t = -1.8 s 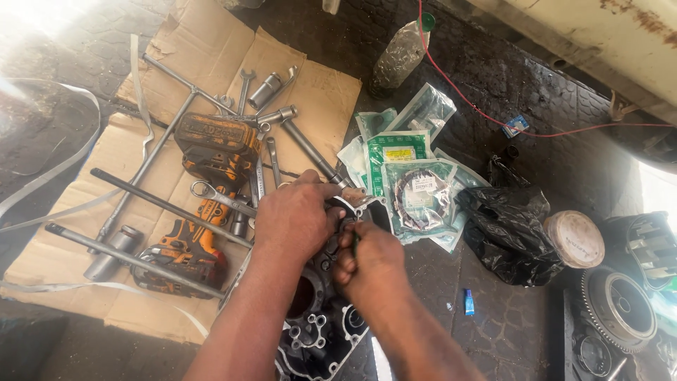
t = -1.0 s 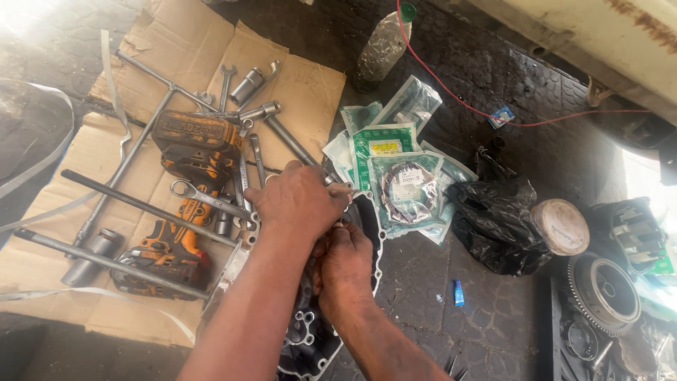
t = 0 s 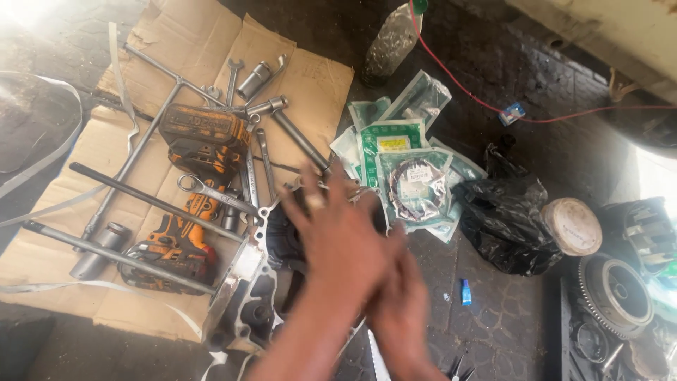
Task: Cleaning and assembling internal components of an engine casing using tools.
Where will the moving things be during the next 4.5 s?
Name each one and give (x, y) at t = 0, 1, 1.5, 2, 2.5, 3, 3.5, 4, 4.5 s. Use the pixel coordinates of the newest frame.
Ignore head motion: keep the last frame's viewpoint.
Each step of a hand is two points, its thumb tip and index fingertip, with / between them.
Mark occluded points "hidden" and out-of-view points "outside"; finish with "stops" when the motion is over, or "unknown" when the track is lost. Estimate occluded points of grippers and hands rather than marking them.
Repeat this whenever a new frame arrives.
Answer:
metal engine casing half: (291, 270) (314, 281) (312, 281) (313, 282) (311, 282) (309, 281) (312, 283) (315, 281) (321, 279)
thin metal scraping tool: hidden (358, 201) hidden hidden hidden hidden hidden (475, 280) (433, 233)
left hand: (404, 230)/(373, 199) (294, 228)/(257, 208) (291, 230)/(256, 208) (290, 234)/(255, 209) (289, 234)/(254, 210) (289, 234)/(253, 210) (291, 235)/(257, 212) (289, 234)/(256, 213) (285, 225)/(259, 213)
right hand: (390, 264)/(387, 246) (391, 208)/(367, 200) (360, 187)/(357, 194) (330, 201)/(351, 194) (341, 207)/(359, 197) (346, 211)/(359, 196) (386, 232)/(379, 211) (461, 302)/(480, 274) (441, 239)/(442, 226)

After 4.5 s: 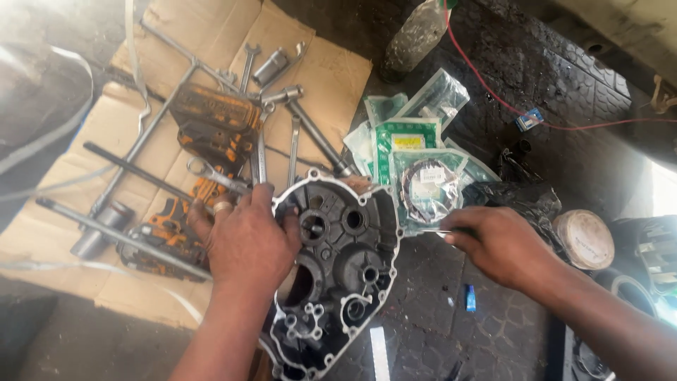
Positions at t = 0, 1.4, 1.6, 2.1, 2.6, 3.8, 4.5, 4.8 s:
thin metal scraping tool: (436, 231) hidden hidden (368, 185) (433, 275) (358, 204) stops
left hand: (290, 214)/(265, 201) (293, 212)/(269, 200) (294, 212)/(271, 198) (292, 209)/(269, 201) (290, 208)/(267, 200) (288, 205)/(264, 195) (284, 206)/(263, 193) (277, 207)/(262, 196)
right hand: (444, 238)/(446, 225) (392, 184)/(389, 190) (397, 170)/(397, 181) (370, 208)/(391, 185) (433, 291)/(450, 267) (352, 209)/(346, 224) (356, 205)/(352, 222) (347, 210)/(344, 221)

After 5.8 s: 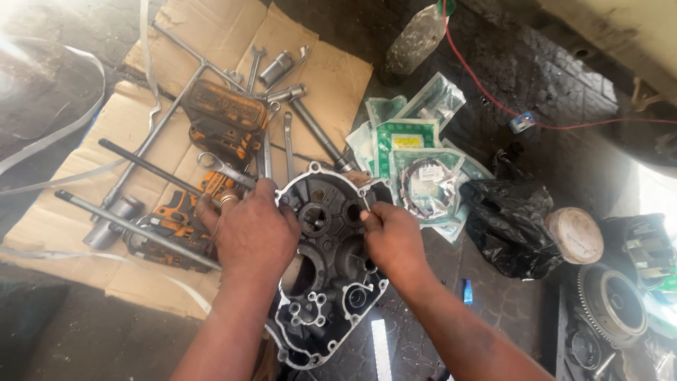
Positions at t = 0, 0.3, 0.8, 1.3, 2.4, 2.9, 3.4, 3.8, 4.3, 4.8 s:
thin metal scraping tool: (366, 205) (365, 207) (377, 191) (332, 177) (339, 186) (329, 177) (327, 180) (329, 176) stops
right hand: (364, 217)/(365, 229) (364, 213)/(362, 229) (375, 201)/(368, 216) (349, 183)/(343, 175) (345, 187)/(334, 189) (347, 169)/(336, 169) (334, 185)/(327, 188) (343, 183)/(339, 182) (337, 184)/(339, 186) (343, 172)/(340, 168)

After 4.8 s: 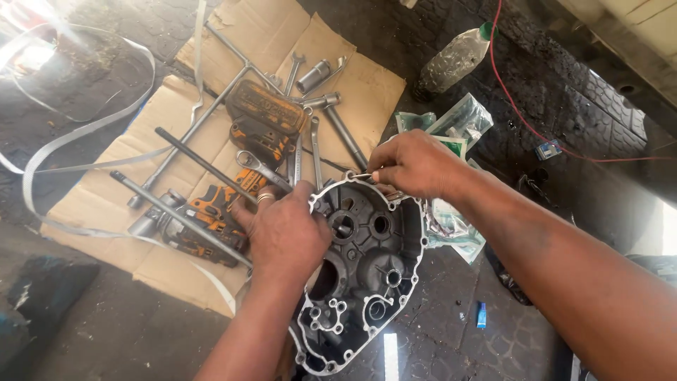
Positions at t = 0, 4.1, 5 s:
metal engine casing half: (342, 268) (325, 269) (331, 273)
flat silver hacksaw blade: (390, 359) (344, 374) (222, 378)
left hand: (315, 219)/(306, 196) (272, 338)/(229, 289) (261, 335)/(237, 298)
right hand: (379, 176)/(375, 172) outside/(363, 354) (281, 366)/(284, 321)

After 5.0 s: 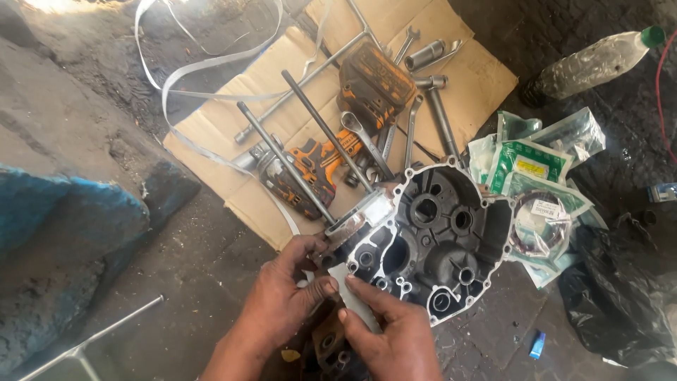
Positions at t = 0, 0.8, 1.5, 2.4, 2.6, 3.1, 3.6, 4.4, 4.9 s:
metal engine casing half: (417, 249) (416, 251) (413, 259) (422, 247) (427, 250) (423, 246) (426, 249) (431, 248) (433, 248)
flat silver hacksaw blade: (354, 298) (380, 273) hidden (540, 305) outside (495, 357) stops
left hand: (338, 285)/(320, 246) (363, 278)/(324, 248) (359, 278)/(323, 242) (362, 271)/(326, 240) (361, 269)/(326, 236) (357, 269)/(321, 236) (364, 273)/(325, 243) (386, 294)/(333, 235) (390, 295)/(336, 235)
right hand: (346, 320)/(352, 282) (389, 300)/(370, 247) (390, 263)/(358, 248) (475, 355)/(462, 315) outside unknown

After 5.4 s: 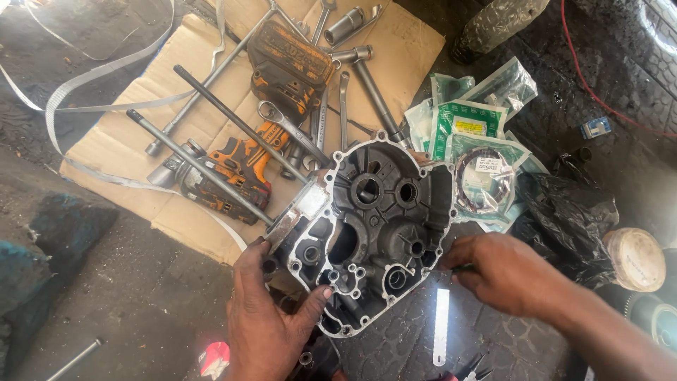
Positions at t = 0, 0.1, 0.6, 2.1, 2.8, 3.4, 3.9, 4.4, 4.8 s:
thin metal scraping tool: (444, 269) (447, 268) (439, 271) (433, 275) (432, 273) (433, 279) (434, 284) (435, 280) hidden
right hand: (458, 276)/(443, 262) (460, 271)/(445, 262) (460, 288)/(447, 269) (463, 295)/(442, 277) (464, 287)/(446, 269) (460, 289)/(445, 280) (453, 308)/(443, 286) (462, 300)/(442, 278) (462, 270)/(459, 276)

